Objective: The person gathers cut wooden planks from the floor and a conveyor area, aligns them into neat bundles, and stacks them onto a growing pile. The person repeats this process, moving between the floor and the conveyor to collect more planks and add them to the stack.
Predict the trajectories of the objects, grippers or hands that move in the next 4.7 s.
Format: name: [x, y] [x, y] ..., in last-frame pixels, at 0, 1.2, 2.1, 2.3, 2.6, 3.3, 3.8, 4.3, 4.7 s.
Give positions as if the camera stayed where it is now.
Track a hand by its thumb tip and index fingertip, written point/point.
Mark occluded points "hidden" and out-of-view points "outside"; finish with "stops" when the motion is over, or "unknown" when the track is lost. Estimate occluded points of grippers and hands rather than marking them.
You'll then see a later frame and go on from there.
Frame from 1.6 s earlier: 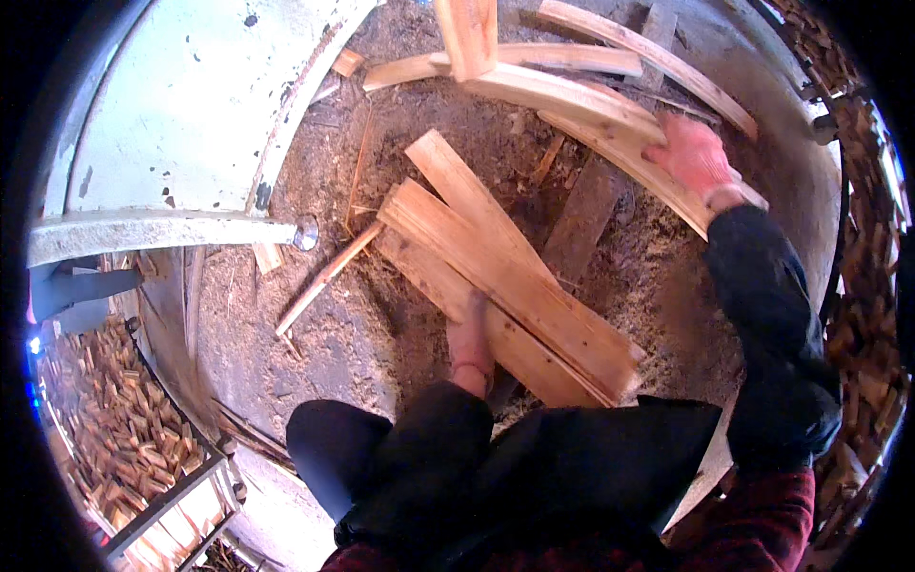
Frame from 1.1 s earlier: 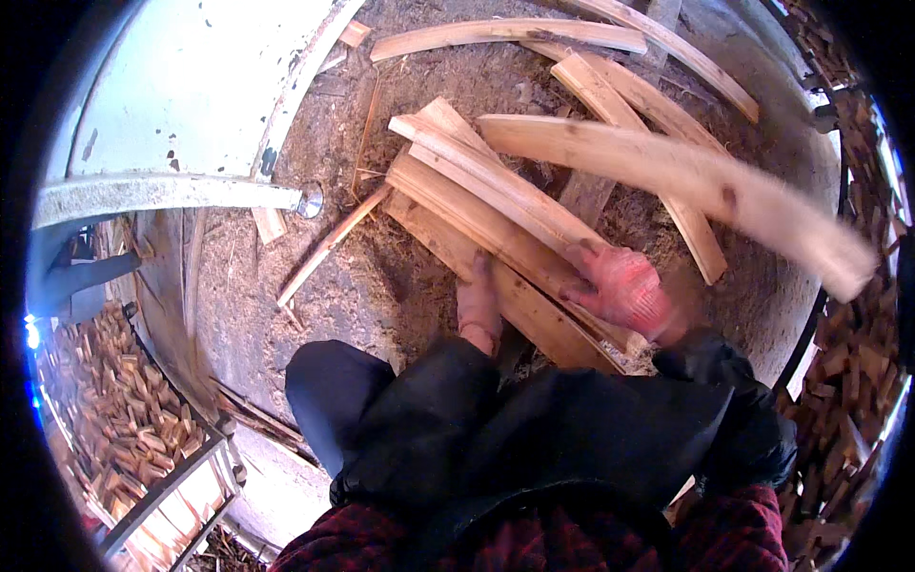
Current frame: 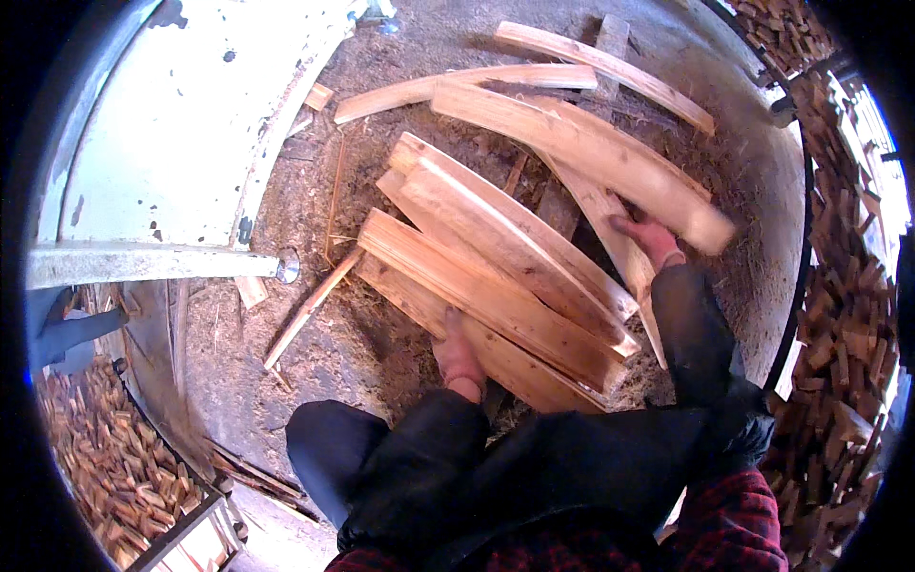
large bundle of wooden planks: [492, 293] [481, 293] [472, 298] [473, 299] [466, 307] [482, 288] [482, 288] [480, 278] [486, 299]
pale wooden plank: [606, 217] [481, 313] [481, 313] [481, 313] hidden hidden hidden hidden hidden
wide pale wooden plank: [593, 147] [506, 164] [494, 286] hidden hidden hidden hidden hidden hidden
long pale wooden plank: [629, 143] [629, 143] [571, 166] [620, 203] [500, 247] [494, 262] [494, 262] [494, 262] hidden
thin wooden strip: [481, 146] [481, 146] [481, 146] [481, 146] [481, 146] [481, 146] [481, 146] [489, 85] [528, 86]
left hand: [433, 317]/[435, 332] [429, 320]/[424, 330] [433, 318]/[430, 331] [434, 316]/[429, 329] [436, 315]/[427, 324] [438, 315]/[433, 324] [437, 319]/[435, 333] [432, 324]/[430, 330] [434, 312]/[447, 311]
right hand: [591, 228]/[599, 209] [559, 225]/[576, 183] [609, 220]/[611, 201] [674, 290]/[665, 253] [605, 334]/[598, 290] [532, 152]/[525, 150] [492, 211]/[507, 206] [522, 187]/[520, 182] [552, 272]/[552, 264]

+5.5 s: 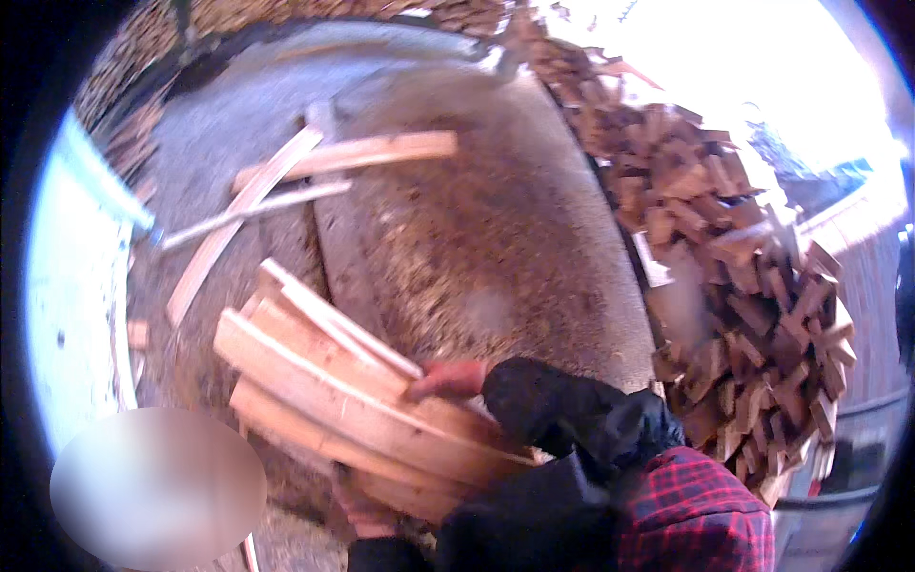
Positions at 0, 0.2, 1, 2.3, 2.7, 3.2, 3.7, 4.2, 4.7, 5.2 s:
large bundle of wooden planks: [365, 400] [352, 384] [821, 282] [698, 101] [667, 95] [652, 86] [637, 86] [644, 90] stops
left hand: [330, 451]/[350, 428] [306, 456]/[330, 430] unknown
right hand: [407, 399]/[401, 397] [418, 386]/[392, 384] [891, 399]/[857, 359] [707, 108]/[703, 111] [681, 75]/[674, 95] [640, 80]/[645, 58] [646, 66]/[652, 68] [642, 77]/[649, 81] [641, 80]/[647, 83] [657, 94]/[648, 88]

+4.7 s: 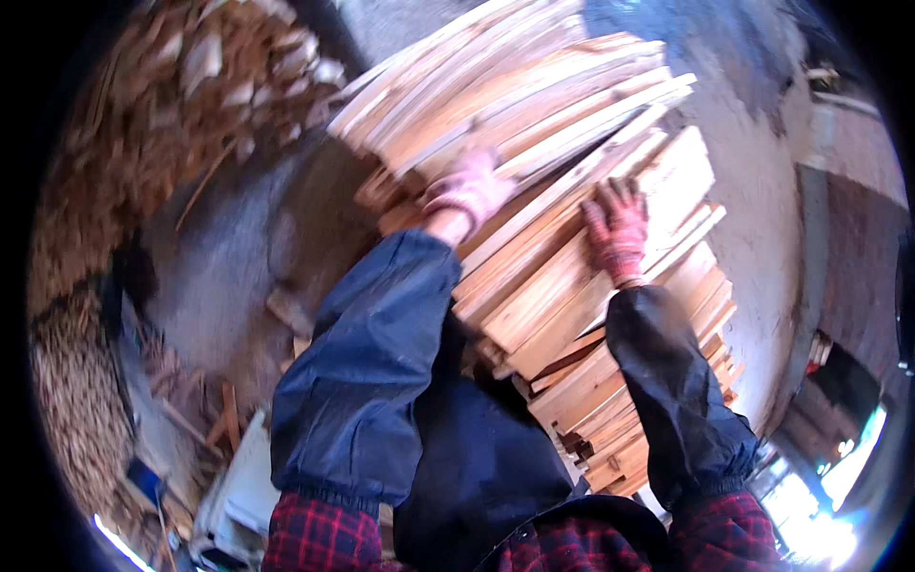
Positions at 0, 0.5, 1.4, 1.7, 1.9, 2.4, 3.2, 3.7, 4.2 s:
thin wooden strip: [313, 393] [313, 393] [313, 393] [313, 393] [313, 393] [313, 393] [349, 380] [375, 370] hidden
pale wooden plank: [303, 374] [303, 374] [303, 374] [303, 374] [303, 374] [325, 369] [358, 425] stops
knotty wooden plank: [331, 350] [331, 350] [331, 350] [331, 350] [328, 342] [364, 364] [360, 402] stops
narrow pale wooden plank: hidden [399, 406] [399, 406] [399, 406] [399, 406] [399, 406] [404, 427] [418, 410] [422, 413]
short wooden plank: hidden hidden hidden hidden hidden hidden [371, 395] [396, 398] [396, 398]
left hand: [516, 181]/[489, 161] [470, 357]/[453, 342] [416, 424]/[411, 417] [359, 391]/[342, 390] [322, 365]/[293, 364] [343, 368]/[316, 356] [452, 414]/[431, 400] [408, 417]/[424, 412] [410, 418]/[418, 411]
right hand: [584, 207]/[600, 184] [622, 182]/[609, 164] [428, 378]/[406, 347] [396, 352]/[371, 325] [386, 329]/[368, 303] [427, 362]/[418, 340] [433, 394]/[424, 374] [378, 371]/[376, 360] [363, 334]/[358, 310]

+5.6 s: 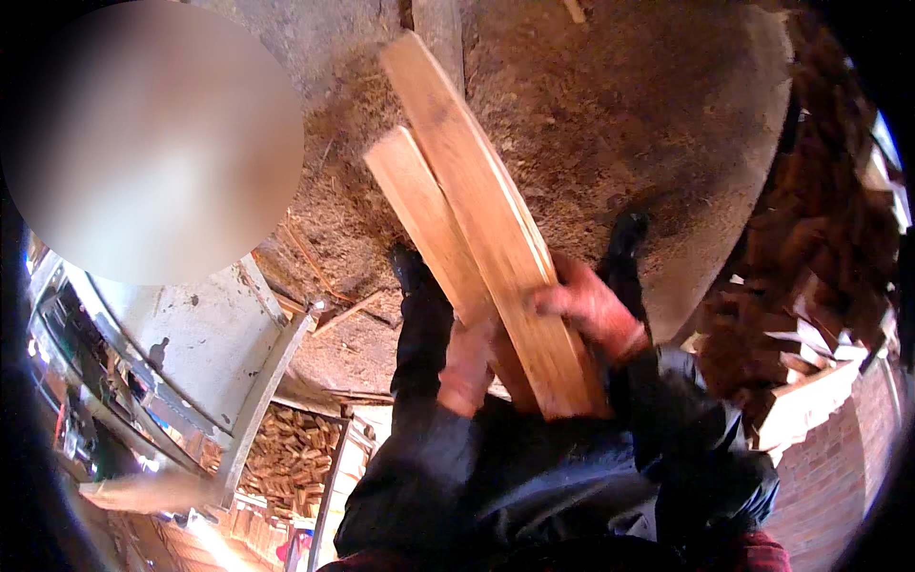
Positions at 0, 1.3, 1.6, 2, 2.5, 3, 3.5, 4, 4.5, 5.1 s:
small bundle of wooden planks: [486, 243] [772, 99] hidden hidden hidden hidden hidden hidden hidden hidden

